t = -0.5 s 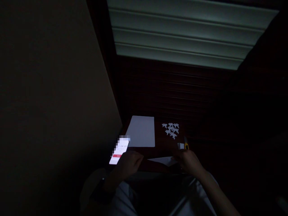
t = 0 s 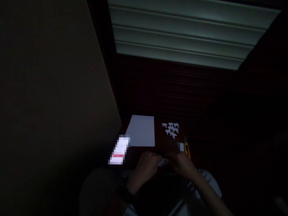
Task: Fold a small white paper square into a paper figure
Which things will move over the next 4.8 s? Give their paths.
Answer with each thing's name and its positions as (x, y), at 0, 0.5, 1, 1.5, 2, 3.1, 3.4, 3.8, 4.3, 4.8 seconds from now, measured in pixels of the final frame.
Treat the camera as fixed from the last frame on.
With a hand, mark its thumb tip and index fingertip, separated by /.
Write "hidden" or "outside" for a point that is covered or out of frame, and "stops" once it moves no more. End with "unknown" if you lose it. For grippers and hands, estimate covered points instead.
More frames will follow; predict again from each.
small white paper square: (164, 162) (163, 165) (163, 158) (168, 158) (167, 159) (160, 154) (160, 155) (157, 153) (157, 156) (158, 159)
right hand: (170, 160)/(167, 160) (176, 163)/(173, 167) (175, 156)/(173, 148) (176, 146)/(174, 147) unknown

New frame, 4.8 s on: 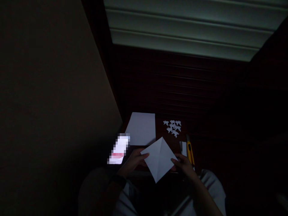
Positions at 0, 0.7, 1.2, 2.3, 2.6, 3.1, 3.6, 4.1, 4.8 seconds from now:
right hand: (174, 159)/(172, 156) (175, 160)/(172, 158) (175, 160)/(172, 158) (174, 160)/(171, 159) (174, 160)/(171, 159) (174, 159)/(171, 161) (175, 159)/(172, 159) (174, 158)/(171, 159) (179, 155)/(176, 149)

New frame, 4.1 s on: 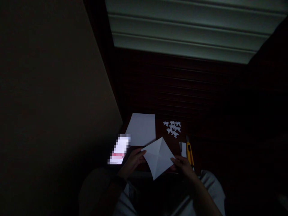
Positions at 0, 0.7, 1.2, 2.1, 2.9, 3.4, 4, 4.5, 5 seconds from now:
small white paper square: (158, 157) (158, 159) (157, 167) (156, 155) (155, 159) (156, 166) (157, 156) (155, 162) (159, 164)
left hand: (145, 151)/(148, 149) (144, 150)/(148, 149) (145, 151)/(149, 152) (149, 155)/(151, 155) (149, 155)/(151, 154) (149, 161)/(151, 156) (146, 150)/(149, 148) (150, 152)/(150, 148) (158, 154)/(156, 147)
right hand: (174, 159)/(171, 159) (178, 155)/(175, 149) (167, 168)/(163, 156) (165, 159)/(163, 152) (164, 159)/(162, 154) (164, 161)/(161, 158) (165, 160)/(162, 156) (166, 158)/(163, 150) (160, 149)/(159, 147)

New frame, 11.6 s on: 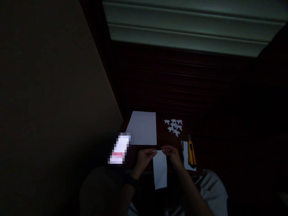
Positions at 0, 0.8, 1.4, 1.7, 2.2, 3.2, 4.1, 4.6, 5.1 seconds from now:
small white paper square: (160, 170) (160, 166) (160, 166) (161, 165) (161, 165) (161, 162) (160, 163) (159, 167) (159, 159)
left hand: (156, 152)/(157, 150) (154, 151)/(154, 148) (155, 151)/(155, 148) (155, 151)/(155, 146) (155, 151)/(155, 147) (153, 149)/(153, 146) (153, 149)/(153, 146) (155, 150)/(155, 149) (151, 148)/(151, 145)
right hand: (164, 151)/(163, 149) (162, 149)/(164, 155) (164, 148)/(164, 154) (165, 147)/(163, 152) (165, 147)/(163, 153) (164, 149)/(164, 155) stops

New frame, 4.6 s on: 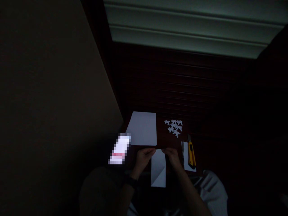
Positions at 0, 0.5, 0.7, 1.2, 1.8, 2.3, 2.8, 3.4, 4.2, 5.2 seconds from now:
small white paper square: (158, 168) (159, 159) (159, 159) (158, 154) (157, 154) (156, 154) (155, 153) (157, 151) (154, 156) (158, 167)
left hand: (155, 151)/(155, 150) (151, 148)/(151, 146) (150, 148)/(150, 144) (154, 150)/(154, 151) (152, 149)/(153, 153) (153, 150)/(154, 153) (153, 148)/(153, 152) (159, 156)/(154, 145) (155, 151)/(153, 144) (157, 153)/(157, 149)
right hand: (164, 150)/(164, 154) (162, 151)/(163, 156) (162, 151)/(164, 156) (165, 149)/(165, 154) (163, 150)/(164, 155) (163, 150)/(163, 155) (162, 152)/(162, 157) (163, 149)/(163, 155) (161, 154)/(161, 159) (162, 161)/(165, 164)

